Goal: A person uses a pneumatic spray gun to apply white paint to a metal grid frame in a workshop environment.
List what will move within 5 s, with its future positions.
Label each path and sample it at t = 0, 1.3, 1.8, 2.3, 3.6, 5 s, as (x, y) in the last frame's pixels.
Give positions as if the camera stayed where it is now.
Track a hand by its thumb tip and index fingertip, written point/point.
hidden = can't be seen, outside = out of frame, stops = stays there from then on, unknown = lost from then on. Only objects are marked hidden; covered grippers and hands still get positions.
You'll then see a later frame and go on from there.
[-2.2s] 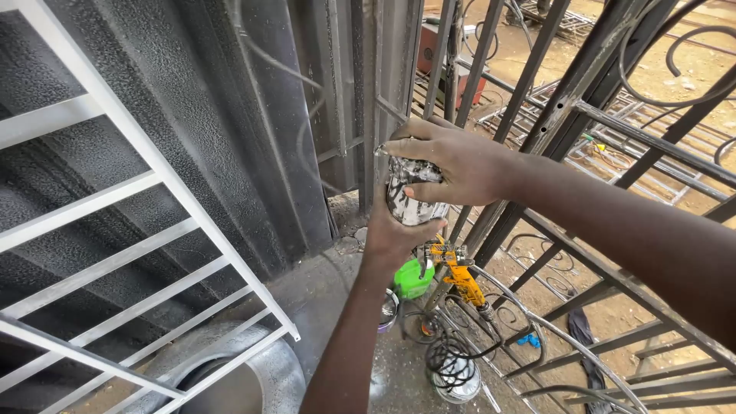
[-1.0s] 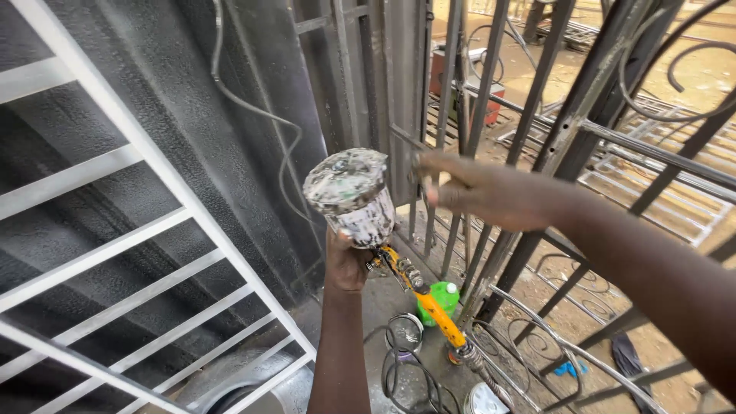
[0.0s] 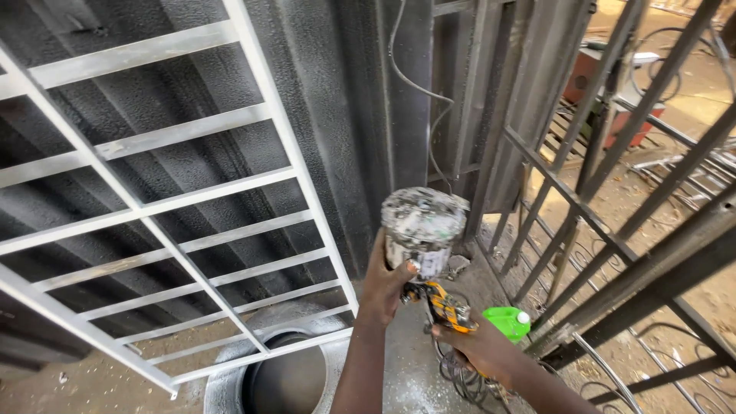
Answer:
orange spray gun with paint cup: (423, 265) hidden (405, 259) (318, 252) (203, 278) (272, 266)
black air hose: (460, 370) (373, 97) outside outside (28, 299) (61, 286)
left hand: (409, 263)/(384, 227) (384, 85)/(392, 95) outside outside outside (36, 287)/(26, 307)

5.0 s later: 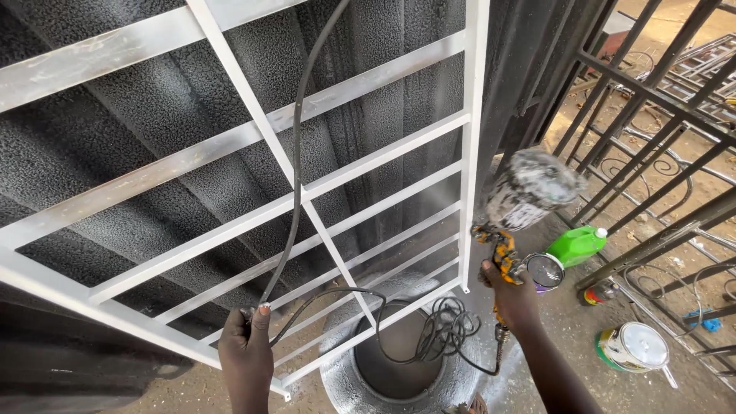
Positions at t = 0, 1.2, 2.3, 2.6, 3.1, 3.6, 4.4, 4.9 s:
orange spray gun with paint cup: (512, 219) (532, 208) (455, 236) (415, 261) (335, 295) (243, 336) (282, 343) (249, 365)
black air hose: (262, 302) (259, 313) (200, 336) (147, 357) (110, 407) outside outside outside
left hand: (263, 307)/(259, 334) (261, 316)/(253, 347) (198, 341)/(187, 369) (147, 361)/(137, 392) (110, 411)/outside outside outside outside
right hand: (486, 264)/(483, 269) (501, 252)/(501, 255) (422, 283)/(426, 283) (389, 314)/(393, 317) (325, 349)/(335, 368) (231, 399)/(239, 404) (256, 407)/(257, 413) outside

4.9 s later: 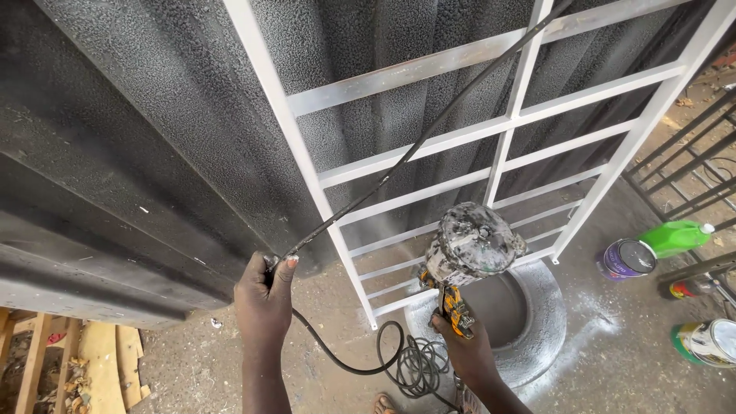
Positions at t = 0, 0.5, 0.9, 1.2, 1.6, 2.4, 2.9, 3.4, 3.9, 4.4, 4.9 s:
orange spray gun with paint cup: (455, 269) (474, 256) (534, 239) (567, 241) (505, 251) (542, 228) (511, 232) (673, 182) (681, 174) (559, 257) (541, 261)
black air hose: (287, 254) (292, 250) (294, 247) (299, 244) (305, 241) (290, 253) (325, 251) (354, 256) (380, 251) (380, 283) (355, 284)
left hand: (291, 258)/(270, 287) (295, 253)/(277, 281) (296, 253)/(275, 280) (302, 248)/(281, 276) (308, 245)/(288, 273) (291, 257)/(273, 284) (327, 255)/(318, 277) (359, 261)/(354, 286) (383, 255)/(381, 280) (382, 287)/(381, 312) (357, 288)/(353, 308)
right hand: (437, 318)/(437, 315) (454, 307)/(453, 315) (499, 281)/(496, 280) (519, 278)/(517, 280) (475, 302)/(476, 304) (501, 271)/(496, 273) (490, 282)/(485, 289) (628, 218)/(626, 218) (631, 217)/(632, 218) (556, 295)/(549, 293) (520, 298)/(515, 301)

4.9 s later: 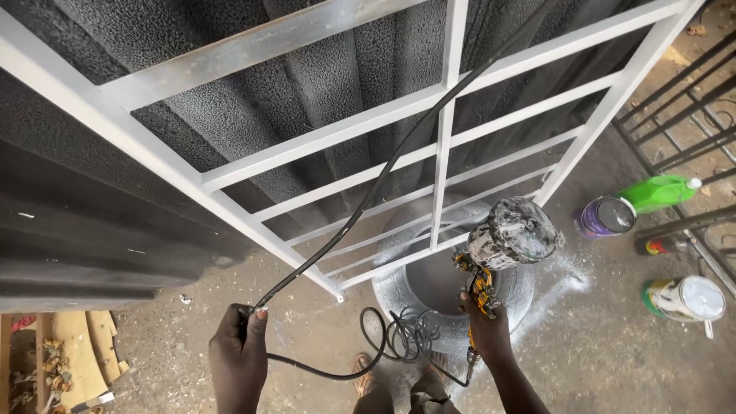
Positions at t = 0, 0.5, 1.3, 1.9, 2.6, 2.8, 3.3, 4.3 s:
orange spray gun with paint cup: (491, 253) (489, 260) (427, 270) (364, 287) (421, 268) (458, 260) (455, 265) (393, 274)
black air hose: (259, 305) (241, 281) (229, 275) (230, 278) (231, 279) (231, 279) (234, 281) (280, 289)
left hand: (260, 311)/(258, 333) (241, 285)/(236, 305) (230, 281)/(223, 299) (232, 282)/(222, 303) (235, 282)/(224, 303) (235, 282)/(224, 303) (236, 285)/(224, 306) (286, 295)/(273, 314)
right hand: (464, 297)/(460, 297) (453, 299)/(453, 300) (402, 312)/(408, 323) (355, 331)/(360, 337) (401, 311)/(407, 327) (426, 301)/(429, 303) (422, 306)/(423, 307) (385, 321)/(384, 321)

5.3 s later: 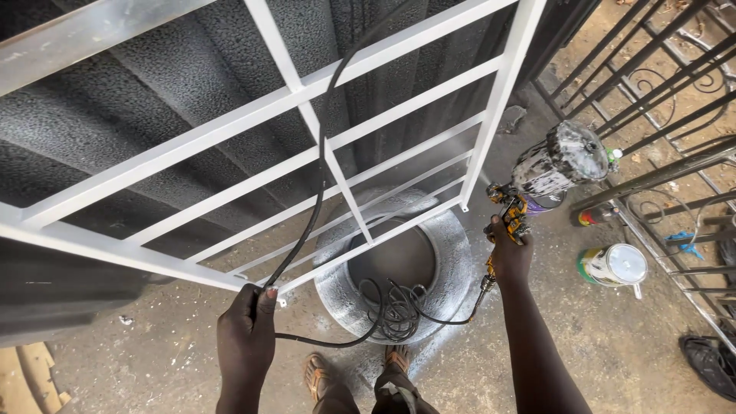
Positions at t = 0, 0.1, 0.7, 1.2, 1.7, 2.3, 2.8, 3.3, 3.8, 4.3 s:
orange spray gun with paint cup: (535, 187) (551, 180) (490, 198) (446, 209) (486, 179) (460, 178) (558, 164) (515, 182) (480, 226) (486, 229)
black air hose: (269, 284) (272, 284) (284, 291) (279, 298) (278, 301) (276, 302) (284, 295) (312, 298) (316, 303) (319, 306)
left hand: (270, 291)/(266, 316) (275, 292)/(272, 316) (286, 298)/(282, 323) (284, 303)/(280, 329) (281, 306)/(276, 333) (279, 308)/(276, 331) (288, 302)/(281, 329) (313, 304)/(310, 321) unknown
right hand: (495, 219)/(503, 227) (507, 214)/(507, 220) (462, 243)/(460, 241) (438, 254)/(437, 261) (460, 225)/(456, 237) (445, 225)/(442, 239) (516, 201)/(516, 206) (490, 227)/(489, 237) (456, 263)/(455, 262) (451, 263)/(452, 261)

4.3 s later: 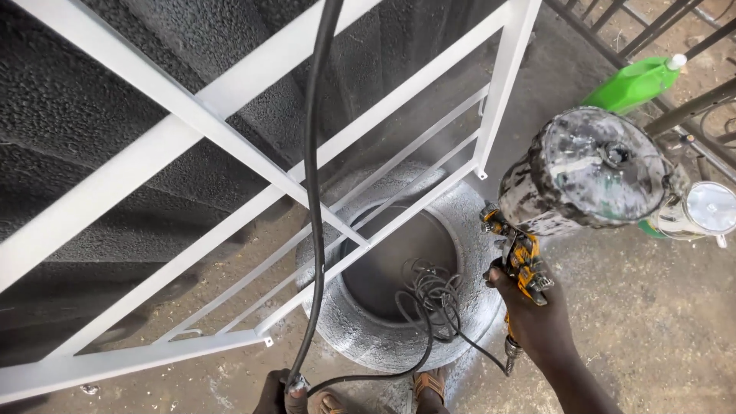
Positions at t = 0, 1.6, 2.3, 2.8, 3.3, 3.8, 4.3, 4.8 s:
orange spray gun with paint cup: (546, 207) (546, 212) (465, 248) (579, 155) (576, 156) (454, 237) (493, 227) (404, 268)
black air hose: (292, 377) (300, 362) (305, 359) (306, 359) (304, 363) (309, 365) (313, 402) outside
left hand: (297, 377)/(298, 384) (306, 360)/(304, 367) (309, 357)/(312, 367) (312, 356)/(311, 364) (312, 359)/(311, 367) (316, 359)/(317, 367) (304, 382)/(308, 393) outside
right hand: (495, 275)/(495, 270) (501, 272)/(504, 265) (455, 299)/(453, 289) (523, 223)/(519, 226) (516, 228)/(515, 228) (448, 294)/(443, 275) (447, 296)/(442, 276) (380, 342)/(380, 332)

